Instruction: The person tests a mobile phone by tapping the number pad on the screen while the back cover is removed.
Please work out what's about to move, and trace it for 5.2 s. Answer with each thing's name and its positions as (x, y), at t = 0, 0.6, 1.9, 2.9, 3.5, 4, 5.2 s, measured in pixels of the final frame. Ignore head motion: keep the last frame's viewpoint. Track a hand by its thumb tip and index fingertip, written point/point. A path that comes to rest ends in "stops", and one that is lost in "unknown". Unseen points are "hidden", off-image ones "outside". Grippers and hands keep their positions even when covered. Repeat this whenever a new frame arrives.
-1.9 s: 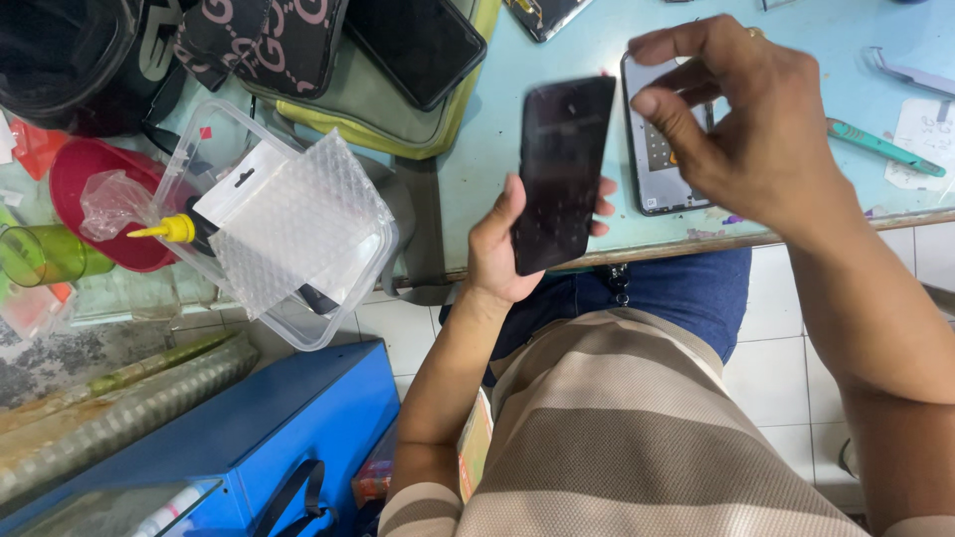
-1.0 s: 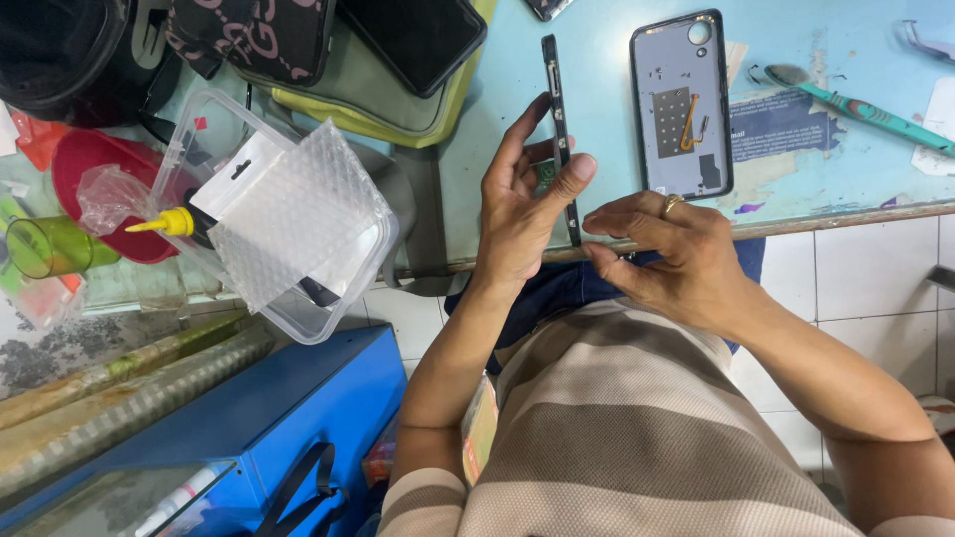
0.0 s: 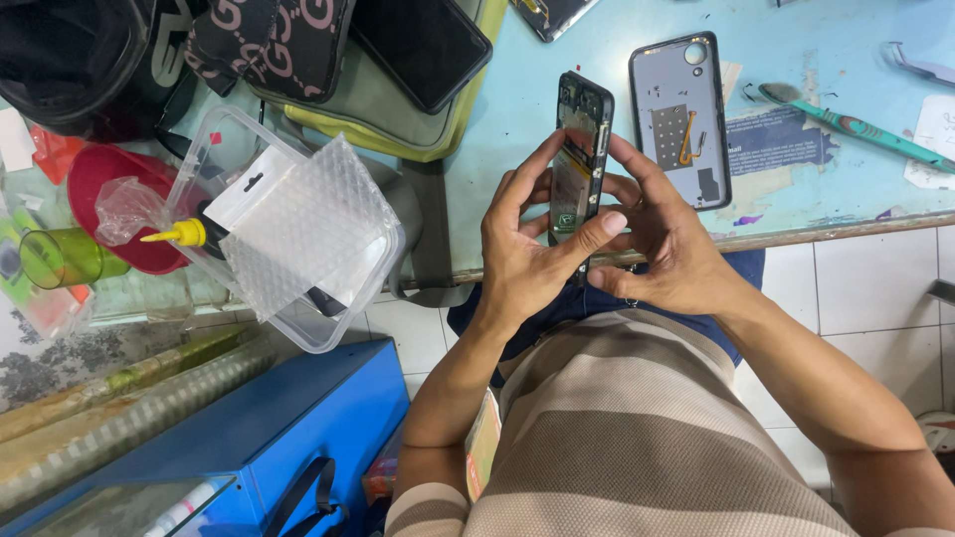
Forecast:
black smartphone without back cover: (579, 172) (582, 173) (609, 189) (600, 194) (581, 196) (586, 194) (587, 183)
left hand: (615, 222)/(564, 135) (610, 224)/(565, 140) (618, 248)/(601, 155) (607, 243)/(598, 153) (572, 216)/(599, 159) (571, 215)/(599, 154) (549, 178)/(592, 141)
right hand: (596, 277)/(611, 138) (599, 279)/(614, 145) (623, 194)/(648, 110) (612, 180)/(641, 108) (576, 131)/(597, 96) (568, 138)/(606, 95) (552, 140)/(614, 26)

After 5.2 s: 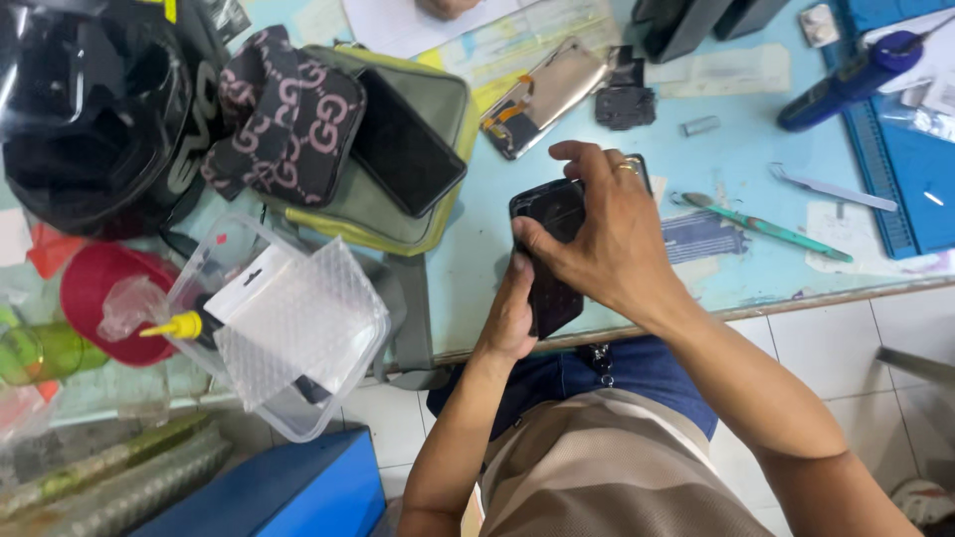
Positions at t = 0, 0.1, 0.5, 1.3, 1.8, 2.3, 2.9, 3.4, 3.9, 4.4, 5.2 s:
black smartphone without back cover: (549, 260) (550, 253) (559, 246) (601, 175) (539, 160) (535, 142) (533, 142) (524, 136) (546, 123) (516, 129) (525, 127)
left hand: (517, 259)/(549, 229) (517, 254)/(550, 233) (516, 243)/(580, 230) (538, 161)/(632, 189) (468, 144)/(568, 134) (458, 132)/(550, 125) (456, 139)/(546, 126) (450, 139)/(549, 120) (466, 138)/(566, 126) (443, 139)/(546, 124) (449, 140)/(561, 127)
right hand: (520, 226)/(558, 149) (526, 221)/(570, 144) (611, 270)/(671, 176) (658, 287)/(678, 269) (610, 126)/(588, 95) (553, 214)/(567, 82) (541, 240)/(563, 73) (540, 253)/(564, 71) (545, 300)/(531, 179) (555, 273)/(567, 144) (544, 299)/(526, 186)

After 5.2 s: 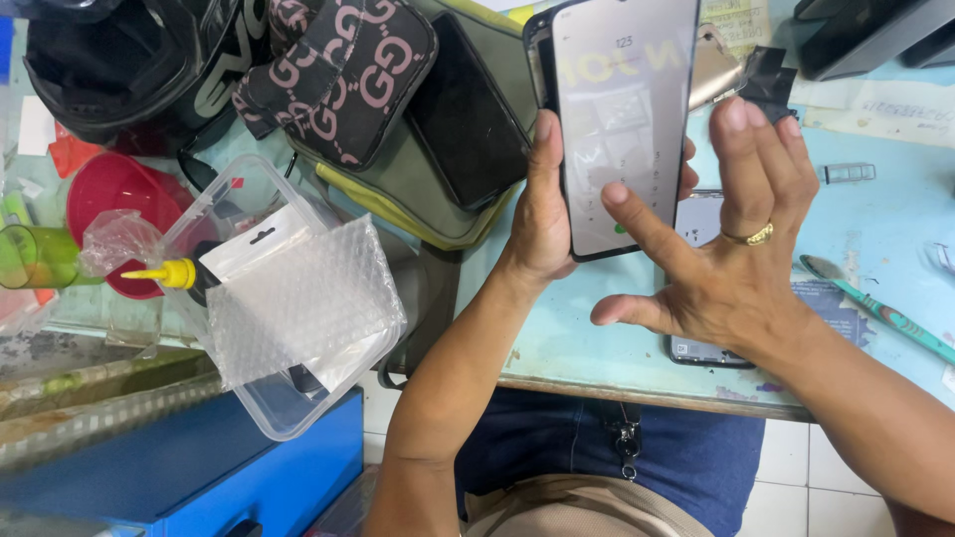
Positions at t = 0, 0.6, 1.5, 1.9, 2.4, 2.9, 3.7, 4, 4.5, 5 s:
black smartphone without back cover: (622, 124) (602, 118) (593, 118) (611, 118) (594, 121) (597, 121) (658, 138) (638, 131) (632, 128) (627, 126)
left hand: (531, 120)/(663, 134) (511, 114)/(650, 123) (503, 113)/(641, 119) (522, 122)/(625, 103) (503, 112)/(641, 122) (505, 112)/(640, 122) (568, 133)/(680, 143) (552, 124)/(669, 135) (542, 123)/(665, 130) (537, 116)/(662, 126)
right hand: (588, 324)/(605, 193) (594, 317)/(639, 198) (592, 320)/(625, 205) (587, 322)/(596, 221) (670, 240)/(642, 214) (665, 238)/(636, 213) (636, 247)/(617, 189) (650, 239)/(650, 176) (649, 253)/(652, 183) (632, 252)/(636, 186)

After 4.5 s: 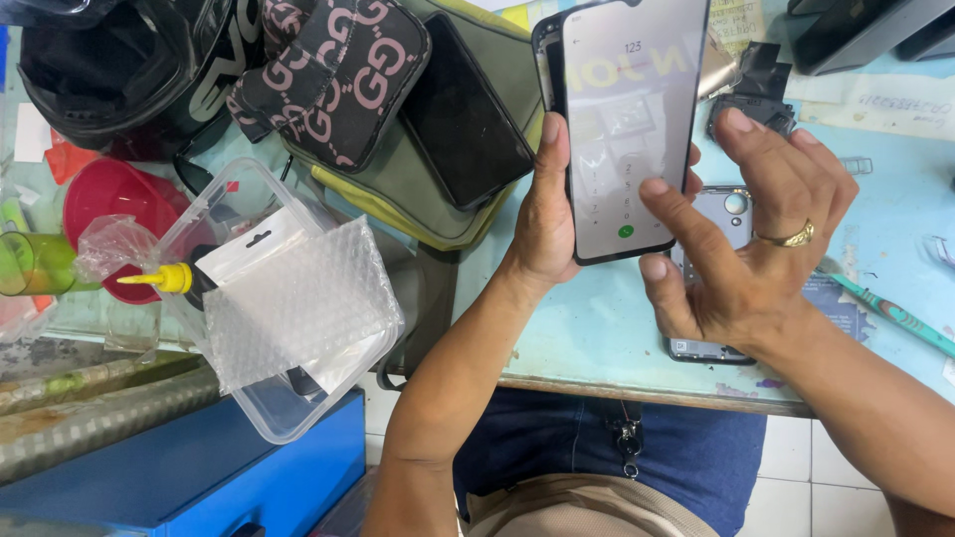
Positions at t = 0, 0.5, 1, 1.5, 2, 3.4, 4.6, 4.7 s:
black smartphone without back cover: (630, 128) (625, 126) (620, 128) (606, 123) (588, 126) (652, 139) (631, 124) (631, 125)
left hand: (539, 124)/(663, 130) (534, 117)/(660, 126) (533, 117)/(658, 128) (516, 114)/(643, 130) (501, 107)/(643, 119) (567, 130)/(682, 118) (550, 109)/(674, 125) (546, 109)/(675, 124)
right hand: (648, 254)/(650, 183) (631, 252)/(634, 187) (612, 269)/(618, 201) (609, 280)/(611, 212) (668, 241)/(662, 202) (636, 241)/(624, 188) (632, 238)/(618, 185) (641, 230)/(631, 178)

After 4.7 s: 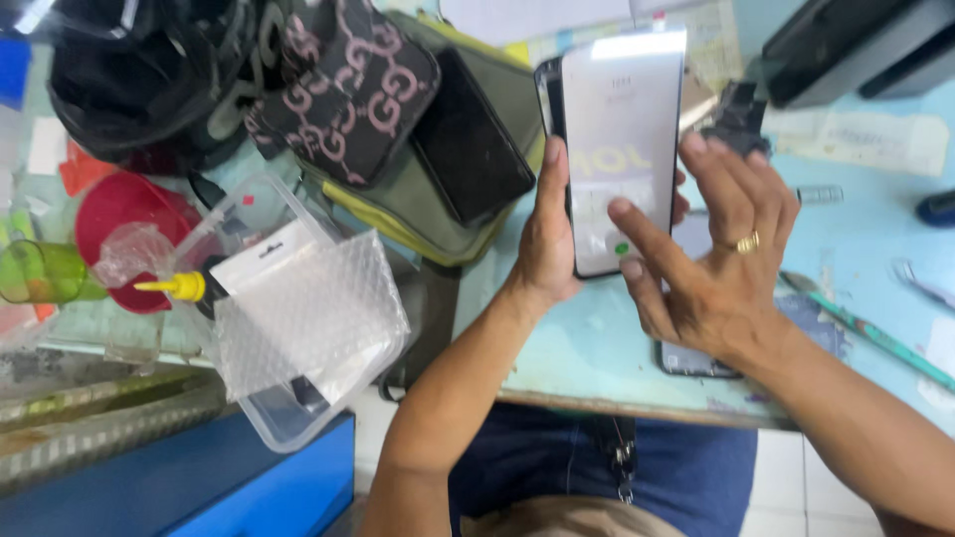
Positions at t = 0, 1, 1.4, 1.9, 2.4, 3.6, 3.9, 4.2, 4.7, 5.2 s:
black smartphone without back cover: (619, 154) (605, 144) (581, 147) (608, 165) stops
left hand: (544, 139)/(658, 154) (536, 139)/(635, 142) (507, 146)/(621, 146) (533, 144)/(648, 158) (534, 136)/(649, 162) (528, 139)/(634, 151) (528, 144)/(636, 149) (533, 144)/(640, 154) (534, 144)/(642, 156) (531, 148)/(634, 158)
right hand: (630, 247)/(620, 199) (611, 280)/(596, 235) (645, 253)/(629, 215) (649, 252)/(675, 148) (636, 234)/(683, 138) (627, 265)/(667, 138) (632, 268)/(669, 140) (632, 273)/(672, 147) (614, 268)/(671, 144) (602, 299)/(678, 147)

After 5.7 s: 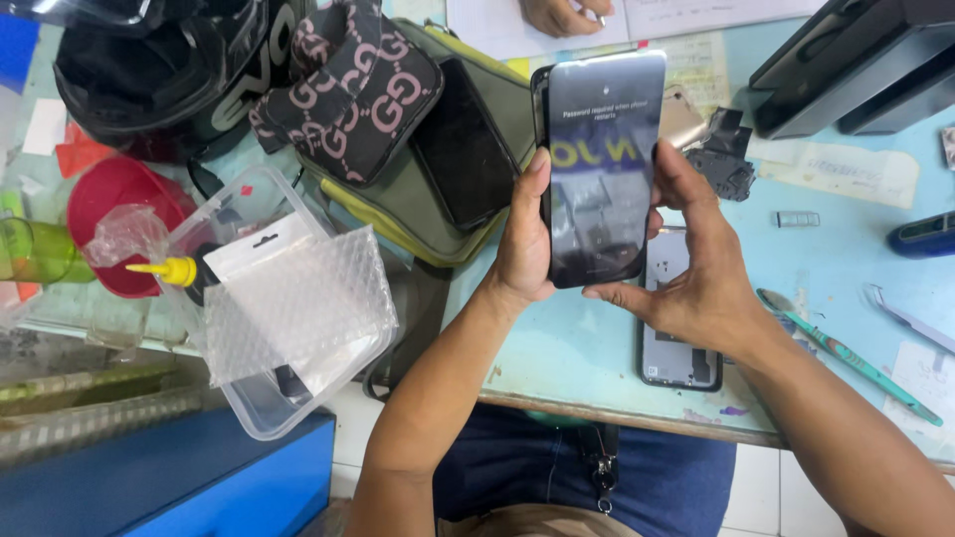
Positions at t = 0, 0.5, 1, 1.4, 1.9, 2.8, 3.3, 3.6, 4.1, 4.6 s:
left hand: (536, 149)/(634, 157) (530, 151)/(637, 163) (529, 148)/(639, 162) (528, 150)/(646, 159) (528, 142)/(639, 154) (536, 147)/(644, 169) (537, 146)/(647, 167) (526, 148)/(632, 161) (518, 143)/(633, 151) (528, 149)/(647, 164)
right hand: (593, 296)/(671, 139) (593, 298)/(673, 147) (597, 295)/(680, 143) (598, 296)/(682, 138) (600, 298)/(686, 143) (602, 293)/(686, 137) (590, 296)/(686, 147) (590, 294)/(669, 154) (703, 324)/(927, 181) (778, 269)/(887, 272)

